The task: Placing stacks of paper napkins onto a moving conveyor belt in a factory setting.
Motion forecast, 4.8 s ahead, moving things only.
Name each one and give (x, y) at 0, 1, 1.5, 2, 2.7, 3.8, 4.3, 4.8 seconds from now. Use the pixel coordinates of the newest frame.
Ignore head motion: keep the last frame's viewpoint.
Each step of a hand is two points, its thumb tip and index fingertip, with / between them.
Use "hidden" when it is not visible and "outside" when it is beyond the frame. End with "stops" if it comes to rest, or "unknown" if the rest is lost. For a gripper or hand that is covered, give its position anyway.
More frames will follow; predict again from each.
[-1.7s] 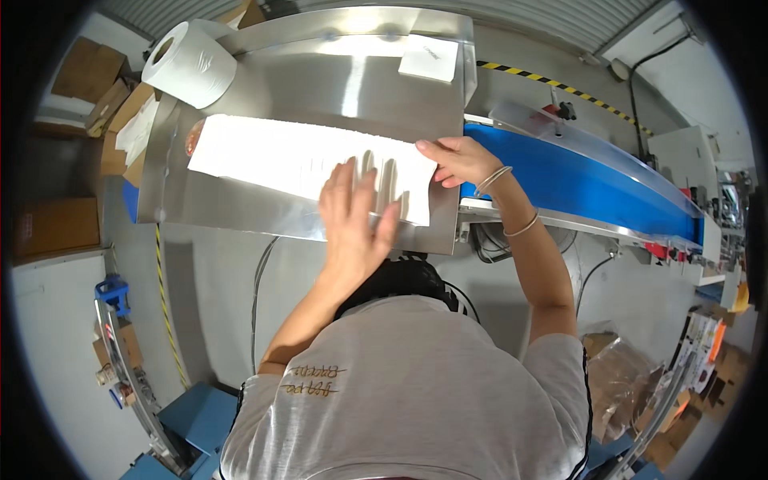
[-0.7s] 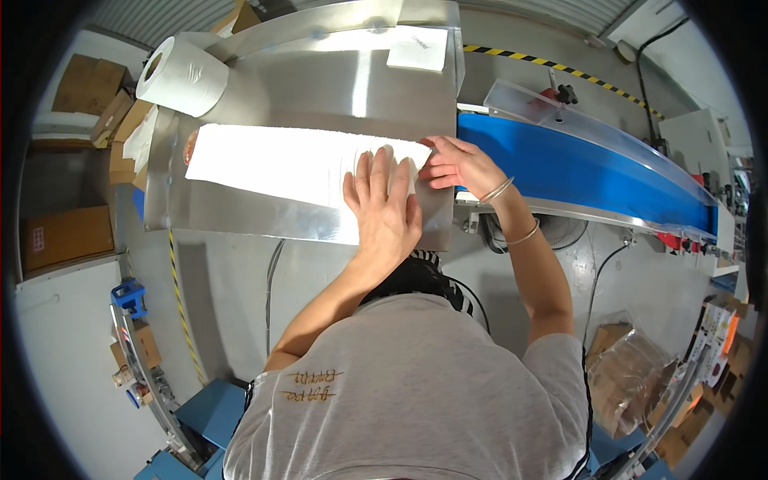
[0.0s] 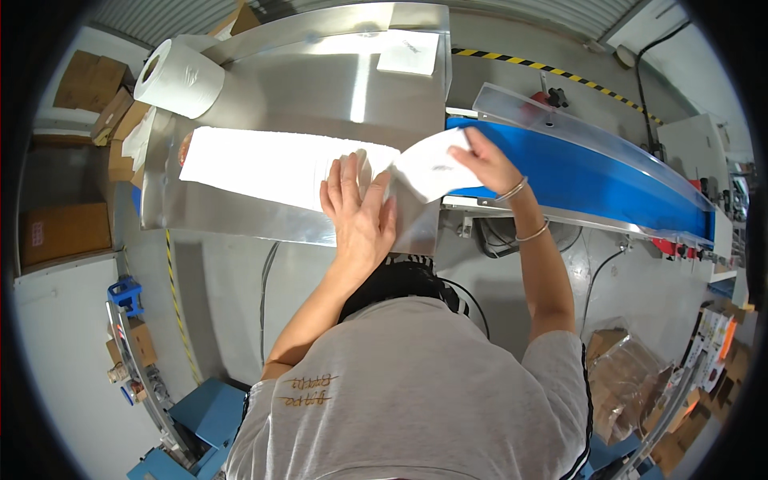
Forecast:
white napkin stack: (437, 164) (672, 221) (672, 221) (672, 221) hidden hidden hidden hidden
white napkin stack: hidden (507, 157) (597, 178) (597, 178) (597, 178) hidden hidden hidden
white napkin stack: hidden hidden (378, 191) (667, 202) (667, 202) (667, 202) (667, 202) hidden
white napkin stack: hidden hidden hidden (366, 177) (661, 204) stops
white napkin stack: hidden hidden hidden hidden (322, 175) (581, 173) stops
white napkin stack: hidden hidden hidden hidden hidden (430, 153) (553, 164) (553, 164)
white napkin stack: hidden hidden hidden hidden hidden hidden (258, 179) (488, 151)
left hand: (386, 204)/(386, 174) (360, 201)/(362, 174) (366, 206)/(369, 184) (354, 204)/(363, 183) (347, 206)/(354, 183) (327, 197)/(324, 173) (333, 202)/(338, 182) (317, 198)/(320, 173)
right hand: (451, 154)/(452, 149) (519, 150)/(530, 148) (416, 180)/(413, 164) (428, 179)/(428, 146) (420, 171)/(420, 137) (455, 140)/(463, 144) (369, 184)/(361, 155) (517, 143)/(542, 138)

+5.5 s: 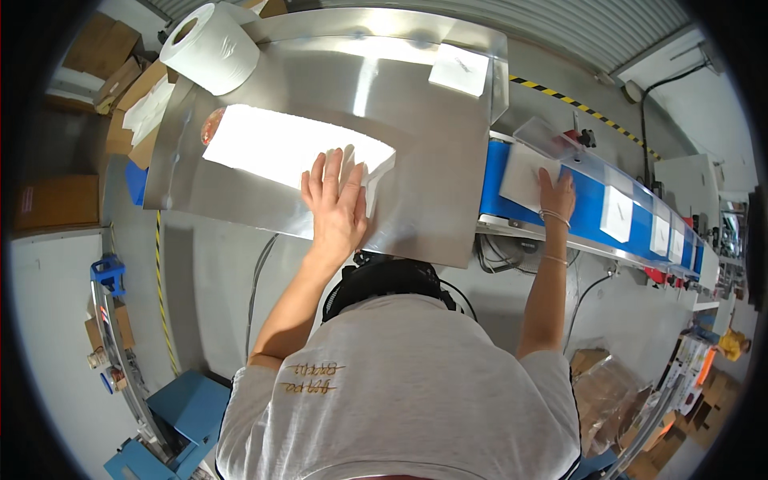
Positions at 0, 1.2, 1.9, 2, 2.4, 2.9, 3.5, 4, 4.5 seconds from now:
white napkin stack: (528, 176) (664, 238) (664, 238) (664, 238) (664, 238) hidden hidden hidden hidden
white napkin stack: hidden (358, 171) (671, 261) (671, 261) (671, 261) (671, 261) (671, 261) (671, 261) hidden
white napkin stack: hidden hidden (350, 167) (369, 173) (664, 249) stops
white napkin stack: hidden hidden hidden hidden (522, 174) (639, 231) stops
white napkin stack: hidden hidden hidden hidden hidden (404, 176) (585, 209) stops
white napkin stack: hidden hidden hidden hidden hidden hidden (346, 169) (538, 179) (597, 203)
left hand: (356, 193)/(362, 168) (345, 190)/(350, 164) (343, 190)/(354, 168) (340, 186)/(339, 156) (328, 187)/(336, 165) (319, 182)/(317, 157) (326, 183)/(333, 163) (312, 178)/(316, 158) (306, 175)/(302, 150)
right hand: (539, 170)/(557, 173) (397, 173)/(398, 152) (391, 178)/(389, 150) (400, 175)/(400, 152) (534, 169)/(556, 163) (433, 163)/(433, 157) (372, 172)/(370, 141) (538, 172)/(559, 168) (407, 156)/(407, 153)

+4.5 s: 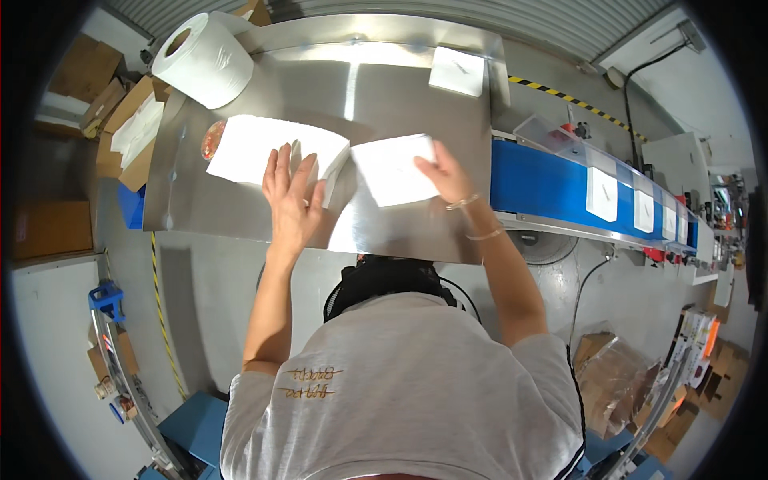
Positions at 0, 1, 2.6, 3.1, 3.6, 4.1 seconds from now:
white napkin stack: (395, 169) (668, 221) (668, 221) (668, 221) hidden hidden
white napkin stack: hidden (495, 165) (640, 206) (640, 206) (640, 206) hidden
white napkin stack: hidden hidden (352, 156) (634, 195) stops
white napkin stack: hidden hidden hidden (323, 153) (586, 186) (586, 186)
white napkin stack: hidden hidden hidden hidden (436, 160) (558, 177)
left hand: (319, 184)/(314, 159) (305, 182)/(309, 160) (286, 178)/(283, 153) (289, 179)/(296, 161) (275, 175)/(276, 151) (282, 175)/(288, 159)
right hand: (417, 160)/(415, 157) (515, 158)/(516, 159) (390, 149)/(390, 140) (439, 152)/(445, 125) (458, 145)/(463, 148) (349, 165)/(343, 134)

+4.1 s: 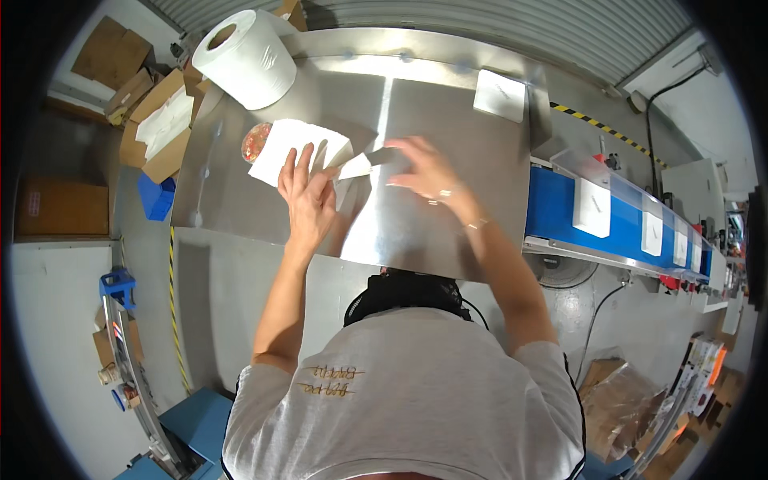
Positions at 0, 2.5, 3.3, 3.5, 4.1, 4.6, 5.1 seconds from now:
white napkin stack: (353, 167) (687, 242) hidden hidden hidden hidden hidden
white napkin stack: hidden (518, 178) (612, 203) stops
white napkin stack: hidden hidden (401, 150) (522, 178) (693, 248) stops
white napkin stack: hidden hidden hidden hidden (293, 137) (542, 187) (699, 245)
white napkin stack: hidden hidden hidden hidden (286, 129) (351, 156) (474, 194)
left hand: (326, 186)/(333, 170) (298, 167)/(306, 146) (287, 167)/(284, 145) (288, 165)/(291, 145) (304, 168)/(294, 138) (337, 181)/(329, 157) (454, 225)/(464, 204)
right hand: (392, 180)/(389, 149) (547, 186)/(555, 169) (438, 150)/(440, 153) (552, 182)/(554, 176) (333, 158)/(334, 138) (534, 182)/(541, 184) (553, 210)/(569, 189)

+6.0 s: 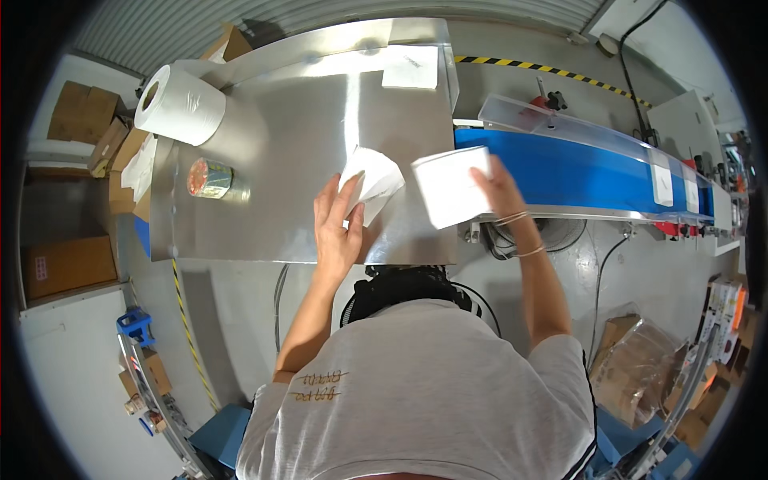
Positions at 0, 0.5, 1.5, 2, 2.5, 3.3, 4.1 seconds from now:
white napkin stack: (454, 186) (579, 170) (579, 170) (579, 170) (579, 170) hidden hidden
white napkin stack: (382, 182) (384, 186) (619, 177) (619, 177) (619, 177) hidden hidden
white napkin stack: (364, 175) (359, 169) (496, 212) (554, 166) (635, 181) hidden hidden
left hand: (361, 206)/(362, 183) (356, 209)/(366, 189) (467, 189)/(479, 181) (486, 175)/(488, 153) (453, 195)/(458, 186) (532, 324)/(552, 318) (459, 474)/(472, 477)
right hand: (474, 172)/(474, 170) (447, 190)/(448, 155) (537, 157)/(503, 157) (565, 162)/(566, 154) (566, 214)/(585, 210) (474, 430)/(482, 429) outside

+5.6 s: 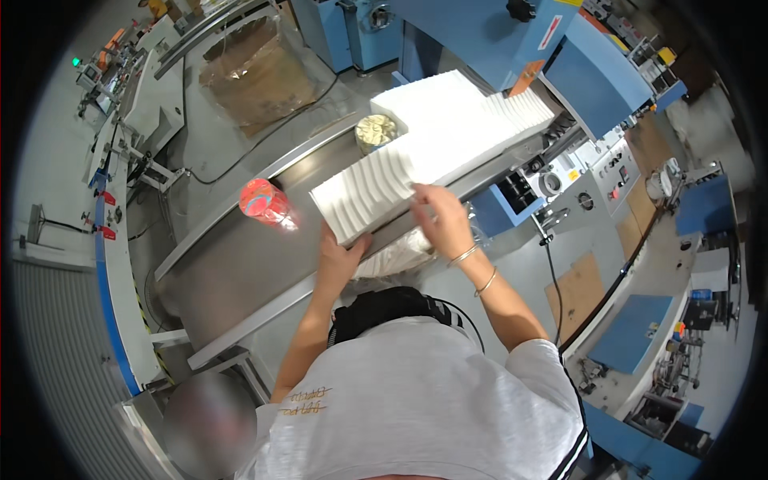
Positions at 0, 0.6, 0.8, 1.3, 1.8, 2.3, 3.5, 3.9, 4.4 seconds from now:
long row of white napkins: (402, 172) (418, 169) (420, 168) (417, 170) (415, 172) (417, 172) (416, 172) (413, 170) (406, 168)
left hand: (370, 238)/(342, 210) (358, 237)/(318, 211) (359, 236)/(315, 212) (357, 237)/(316, 212) (357, 237)/(316, 213) (357, 237)/(315, 215) (357, 238)/(317, 216) (342, 239)/(315, 214) (343, 206)/(318, 205)
right hand: (417, 207)/(416, 189) (502, 152)/(518, 135) (507, 150)/(520, 132) (507, 154)/(513, 134) (506, 156)/(512, 136) (507, 157)/(512, 137) (500, 149)/(504, 140) (490, 145)/(502, 141) (486, 147)/(501, 143)

